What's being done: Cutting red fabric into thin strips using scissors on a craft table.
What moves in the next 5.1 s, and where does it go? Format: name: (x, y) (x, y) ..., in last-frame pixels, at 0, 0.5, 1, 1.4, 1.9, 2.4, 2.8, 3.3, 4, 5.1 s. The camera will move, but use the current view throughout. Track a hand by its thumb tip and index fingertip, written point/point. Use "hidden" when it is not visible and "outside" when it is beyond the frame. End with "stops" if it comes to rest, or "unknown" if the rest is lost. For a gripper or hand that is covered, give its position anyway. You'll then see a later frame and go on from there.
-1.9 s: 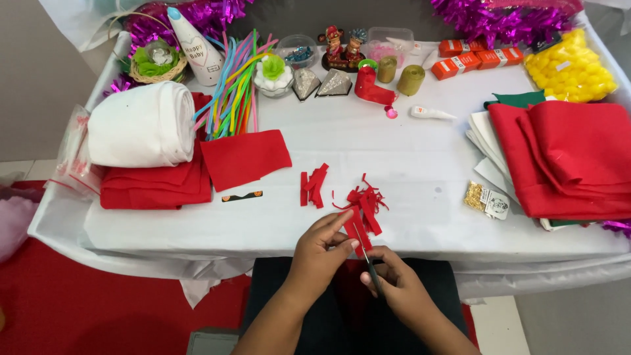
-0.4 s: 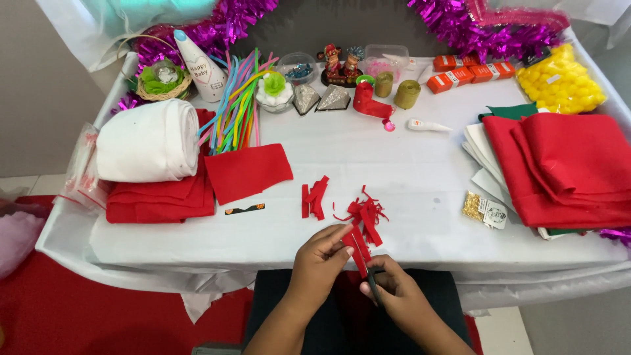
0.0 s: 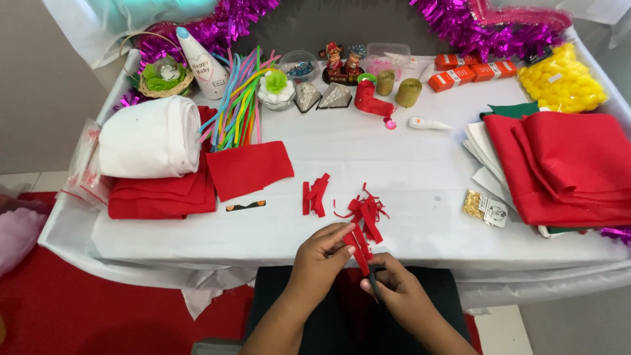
black-handled scissors: (370, 274) (368, 277) (368, 275) (368, 274) (366, 276) (399, 257) (390, 250) (407, 253) (398, 252) (390, 256)
red fabric strip: (358, 247) (355, 249) (360, 252) (360, 252) (347, 223) (360, 238) (360, 242) (357, 259) (357, 263) (346, 216)
red fabric strip: hidden hidden (357, 266) (357, 266) (346, 243) (338, 236) (331, 230) (321, 221) stops
left hand: (351, 249)/(354, 222) (348, 246)/(358, 225) (351, 249)/(364, 232) (349, 252)/(365, 234) (336, 231)/(349, 208) (357, 224)/(358, 219) (354, 228)/(355, 220) (347, 234)/(357, 235) (368, 268)/(372, 250) (352, 228)/(345, 201)
right hand: (362, 282)/(364, 270) (359, 283)/(361, 268) (360, 284)/(363, 268) (360, 283)/(360, 265) (360, 283)/(361, 269) (377, 272)/(400, 243) (368, 260)/(389, 240) (389, 262)/(399, 248) (381, 266)/(396, 236) (373, 263)/(383, 239)

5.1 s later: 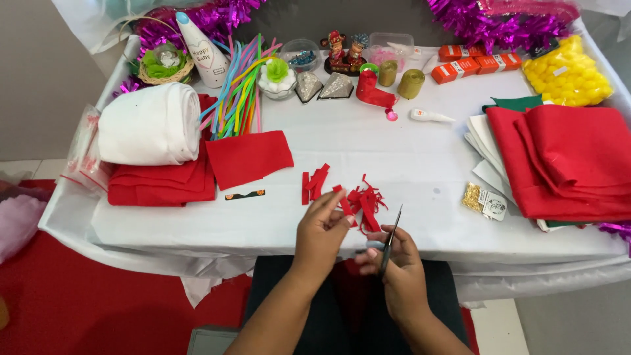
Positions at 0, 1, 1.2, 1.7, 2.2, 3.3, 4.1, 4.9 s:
black-handled scissors: (388, 246) (367, 259) (368, 259) (376, 253) (374, 255) (402, 238) (373, 250) (369, 254)
red fabric strip: (345, 205) (347, 205) (346, 205) (346, 207) (336, 209) (356, 234) (342, 198) (347, 201)
left hand: (351, 217)/(345, 190) (353, 222)/(346, 189) (352, 223)/(346, 188) (346, 221)/(347, 190) (340, 219)/(337, 195) (337, 218)/(340, 202) (346, 213)/(344, 189) (350, 221)/(349, 190)
right hand: (371, 252)/(382, 229) (354, 264)/(352, 242) (354, 265)/(353, 241) (361, 256)/(360, 239) (359, 260)/(365, 246) (375, 244)/(397, 223) (356, 252)/(354, 230) (350, 262)/(350, 249)

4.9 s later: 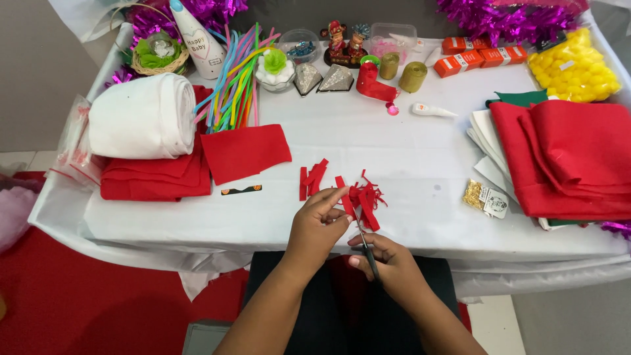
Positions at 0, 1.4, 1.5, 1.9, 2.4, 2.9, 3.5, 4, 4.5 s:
black-handled scissors: (368, 252) (368, 252) (368, 252) (368, 252) (367, 251) (380, 245) (373, 254) stops
red fabric strip: (346, 198) (349, 204) (349, 204) (349, 204) (348, 204) (311, 183) hidden hidden hidden
small bunch of red fabric strips: (313, 178) (313, 178) (313, 178) (313, 178) (313, 178) (313, 178) (314, 176) (314, 177) (323, 171)
left hand: (348, 218)/(348, 187) (351, 225)/(353, 192) (351, 225)/(353, 192) (351, 224)/(353, 192) (350, 223)/(351, 191) (318, 198)/(316, 180) (310, 171)/(307, 138) (307, 160)/(312, 133) (319, 170)/(326, 143)
right hand: (348, 260)/(348, 247) (350, 257)/(350, 248) (350, 257)/(350, 249) (349, 258)/(351, 248) (347, 256)/(351, 250) (363, 248)/(360, 241) (354, 260)/(360, 251) stops

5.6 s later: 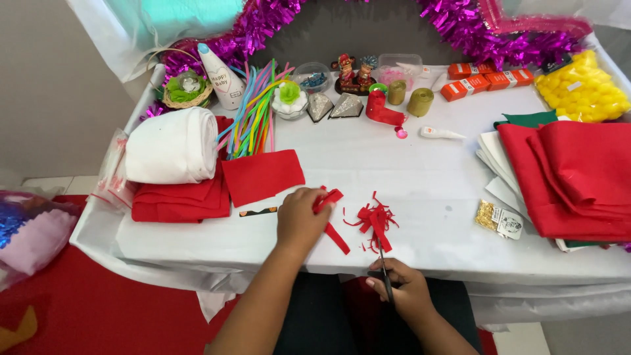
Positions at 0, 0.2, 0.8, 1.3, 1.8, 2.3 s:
left hand: (326, 201)/(323, 192) (314, 205)/(318, 199) (315, 217)/(320, 213) (301, 198)/(300, 192) (291, 196)/(293, 190) (290, 194)/(293, 188)

